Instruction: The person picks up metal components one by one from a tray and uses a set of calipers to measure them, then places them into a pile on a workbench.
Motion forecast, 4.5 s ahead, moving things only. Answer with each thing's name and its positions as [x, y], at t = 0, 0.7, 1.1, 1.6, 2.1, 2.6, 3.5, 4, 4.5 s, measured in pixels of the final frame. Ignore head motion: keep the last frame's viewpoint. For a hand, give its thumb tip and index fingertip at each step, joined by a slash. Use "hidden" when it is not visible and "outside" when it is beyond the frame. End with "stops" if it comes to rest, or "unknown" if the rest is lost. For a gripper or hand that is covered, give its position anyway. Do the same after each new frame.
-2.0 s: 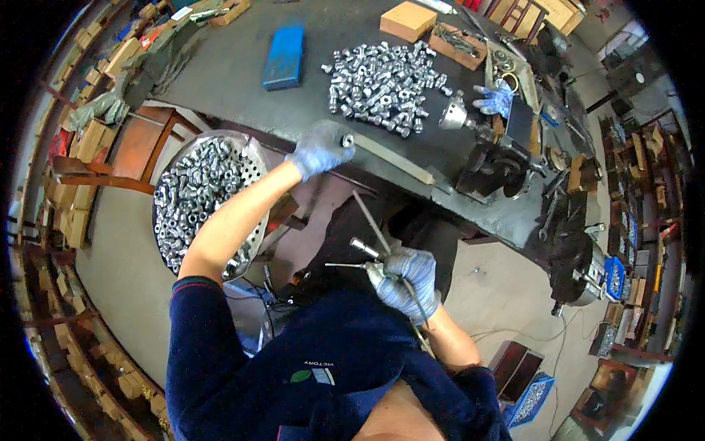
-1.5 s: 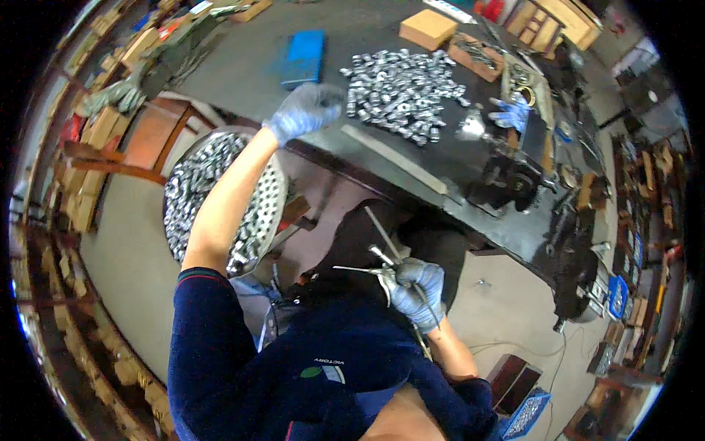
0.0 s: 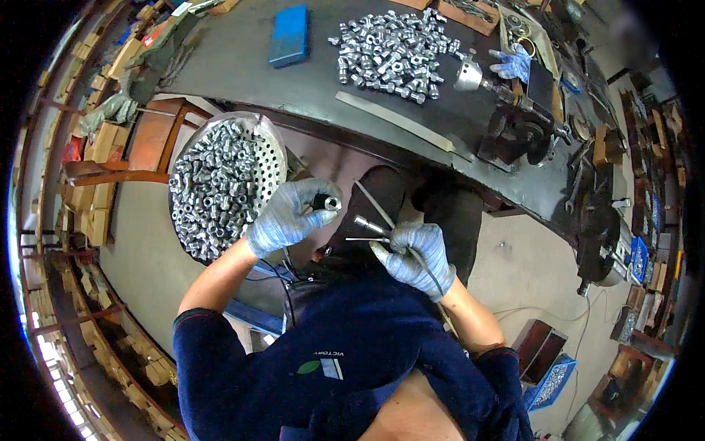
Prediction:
thin round metal file: [399, 234] [397, 229] [394, 226] [416, 226] [413, 226] [414, 236] [420, 248] [412, 254] [414, 254]
cylindrical metal plug gauge: [373, 227] [365, 218] [372, 219] [408, 225] [405, 225] [404, 224] [411, 245] [398, 249] [402, 247]
air blow gun with hose: [387, 244] [387, 244] [387, 244] [387, 244] [387, 244] [387, 244] [401, 249] [385, 254] [387, 256]
silver metal fitting: [329, 203] [338, 208] [348, 206] [330, 183] [354, 227] [379, 239] [334, 186] [340, 211] [338, 213]
left hand: [335, 214]/[337, 203] [349, 222]/[356, 198] [354, 211]/[358, 204] [340, 195]/[342, 182] [362, 231]/[361, 220] [384, 237]/[382, 228] [335, 185]/[341, 186] [339, 201]/[342, 211] [336, 200]/[337, 210]
right hand: [370, 250]/[399, 255] [366, 242]/[393, 247] [366, 238]/[387, 243] [403, 240]/[415, 250] [398, 224]/[407, 225] [402, 231]/[407, 243] [404, 275]/[411, 270] [394, 275]/[405, 271] [400, 269]/[405, 270]

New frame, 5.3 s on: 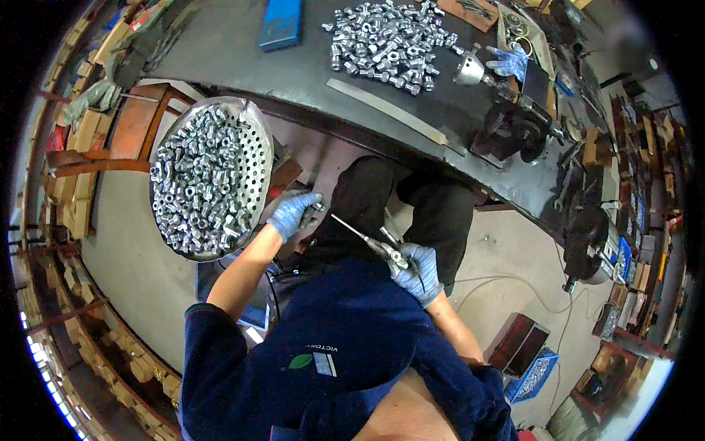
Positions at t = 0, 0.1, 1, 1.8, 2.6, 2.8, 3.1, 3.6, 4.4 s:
thin round metal file: [404, 246] [402, 248] [404, 224] [406, 227] [397, 233] [386, 229] [418, 221] [402, 224] [402, 227]
cylindrical metal plug gauge: [391, 238] [388, 239] [384, 215] [385, 214] [368, 224] [357, 214] [399, 215] [392, 222] [389, 224]
air blow gun with hose: [383, 249] [381, 252] [373, 232] stops
silver metal fitting: [317, 206] [313, 209] [375, 165] [361, 198] [346, 185] [363, 186] [372, 85] hidden hidden
left hand: [319, 196]/[319, 206] [316, 197]/[316, 206] [359, 157]/[382, 162] [371, 201]/[377, 190] [351, 191]/[356, 177] [363, 190]/[369, 173] [376, 90]/[373, 80] [250, 121]/[248, 112] [244, 178]/[241, 161]
right hand: [385, 262]/[394, 261] [383, 263]/[393, 261] [379, 219]/[384, 232] [383, 235]/[400, 242] [367, 247]/[389, 255] [358, 234]/[380, 242] [390, 236]/[408, 247] [389, 238]/[407, 249] [388, 242]/[406, 250]

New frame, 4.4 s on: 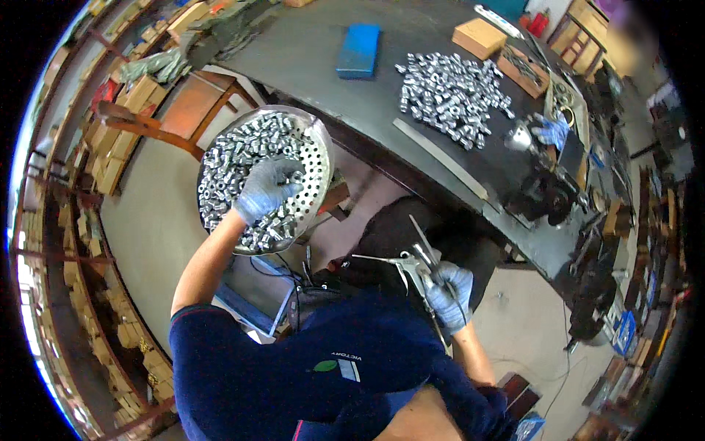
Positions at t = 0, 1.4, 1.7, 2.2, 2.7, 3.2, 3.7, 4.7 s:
thin round metal file: [436, 265] [440, 254] [433, 256] [429, 258] [454, 267] [428, 269] [421, 273] [439, 263]
cylindrical metal plug gauge: [425, 259] [422, 243] [415, 245] [410, 246] [436, 252] [403, 261] [396, 269] [420, 255]
silver metal fitting: [295, 176] [388, 213] [398, 228] [395, 230] [387, 209] [383, 207] [365, 201] [405, 139]
left hand: [301, 188]/[301, 173] [390, 210]/[394, 211] [404, 226]/[409, 226] [398, 234]/[403, 230] [394, 221]/[401, 209] [387, 213]/[391, 204] [370, 209]/[372, 202] [407, 146]/[404, 136]
right hand: [422, 275]/[436, 285] [414, 263]/[431, 272] [402, 266]/[423, 272] [400, 264]/[421, 276] [427, 271]/[445, 284] [398, 285]/[425, 292] [394, 291]/[423, 298] [415, 272]/[434, 286]

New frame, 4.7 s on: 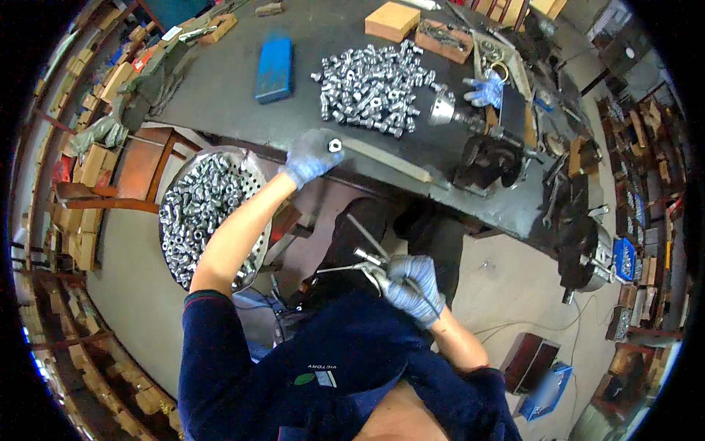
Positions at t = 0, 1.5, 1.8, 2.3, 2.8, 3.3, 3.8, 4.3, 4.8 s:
thin round metal file: [392, 260] [386, 263] [383, 261] [376, 262] [387, 257] [380, 272] [381, 262] [396, 259] [379, 259]
cylindrical metal plug gauge: [371, 258] [370, 259] [361, 258] [351, 258] [361, 248] [353, 273] [356, 261] [378, 258] [362, 259]
silver metal fitting: hidden [233, 203] [305, 237] [328, 251] [329, 231] [324, 222] [330, 186] [347, 72] hidden
left hand: [338, 152]/[334, 143] [238, 206]/[232, 200] [312, 245]/[307, 235] [334, 263]/[342, 246] [338, 242]/[341, 231] [325, 226]/[327, 217] [334, 191]/[334, 182] [353, 81]/[354, 69] [235, 208]/[227, 203]
right hand: [370, 276]/[394, 284] [370, 278]/[389, 282] [361, 279]/[386, 282] [349, 282]/[376, 282] [363, 271]/[386, 276] [356, 297]/[380, 296] [353, 281]/[378, 287] [375, 276]/[395, 285] [363, 278]/[385, 281]

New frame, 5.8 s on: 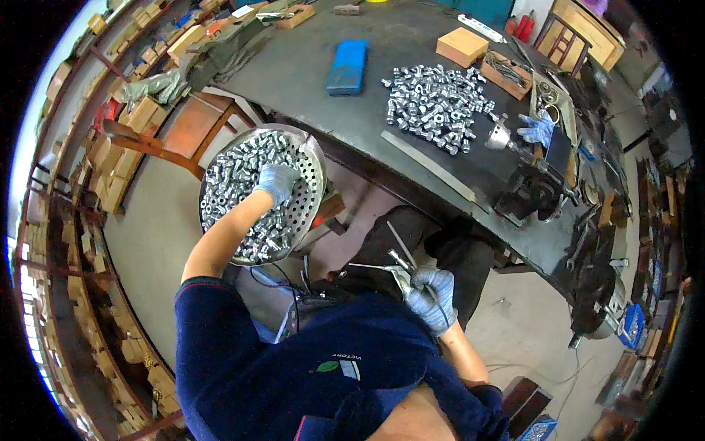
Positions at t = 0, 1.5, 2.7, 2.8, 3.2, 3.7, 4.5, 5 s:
thin round metal file: [419, 271] [417, 261] [417, 266] [406, 260] [435, 262] [438, 263] [431, 268] [424, 261]
cylindrical metal plug gauge: [401, 261] [396, 247] [391, 255] [380, 249] [415, 255] [424, 258] [417, 260] [403, 252]
silver metal fitting: hidden [377, 230] [369, 220] [375, 224] [397, 186] [416, 89] hidden hidden
silver metal fitting: hidden hidden hidden hidden hidden hidden [297, 165] [364, 211]
left hand: [291, 187]/[293, 179] [383, 237]/[388, 231] [371, 228]/[375, 216] [375, 232]/[379, 221] [397, 192]/[400, 183] [418, 98]/[420, 87] [302, 166]/[294, 160] [370, 224]/[368, 212]
right hand: [397, 282]/[417, 290] [390, 269]/[411, 275] [387, 272]/[407, 281] [380, 266]/[399, 276] [408, 272]/[424, 282] [419, 271]/[432, 286] [413, 274]/[429, 286] [399, 272]/[420, 282]

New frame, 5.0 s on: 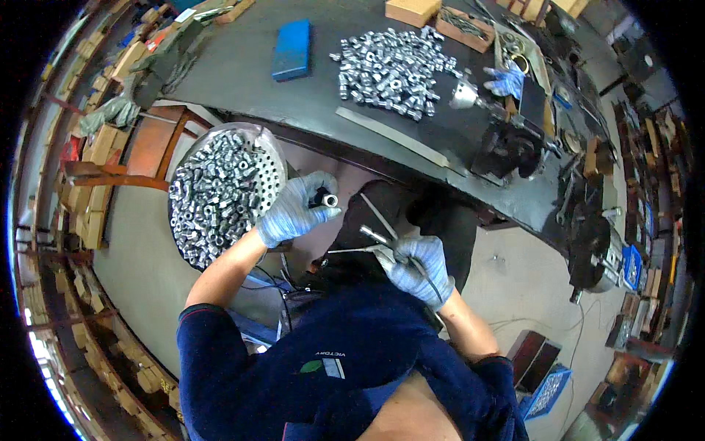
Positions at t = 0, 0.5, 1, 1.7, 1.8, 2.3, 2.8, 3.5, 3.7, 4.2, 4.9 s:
thin round metal file: [401, 243] [397, 240] [411, 236] [384, 240] [389, 241] [420, 246] [416, 243] [411, 246] [403, 245] [395, 237] [414, 236]
cylindrical metal plug gauge: [377, 236] [372, 229] [390, 228] [354, 227] [360, 229] [403, 239] [402, 237] [393, 240] [382, 239] [368, 228] [393, 228]
silver metal fitting: [328, 200] [351, 222] [340, 193] [360, 206] [360, 199] [401, 71] hidden hidden hidden hidden hidden
silver metal fitting: hidden hidden hidden hidden hidden hidden hidden [259, 165] [299, 181] [344, 217] [338, 197]
left hand: [337, 212]/[333, 200] [356, 230]/[367, 214] [350, 205]/[351, 194] [362, 213]/[362, 200] [359, 204]/[358, 195] [399, 75]/[397, 64] [279, 130]/[281, 117] [264, 170]/[262, 161] [301, 190]/[303, 178] [347, 229]/[357, 210] [349, 208]/[350, 197]
right hand: [376, 258]/[401, 265] [367, 251]/[389, 255] [386, 248]/[405, 257] [356, 247]/[379, 253] [363, 246]/[385, 252] [398, 257]/[418, 266] [397, 253]/[417, 266] [394, 254]/[412, 264] [384, 260]/[406, 265] [368, 250]/[390, 255] [386, 248]/[407, 255]

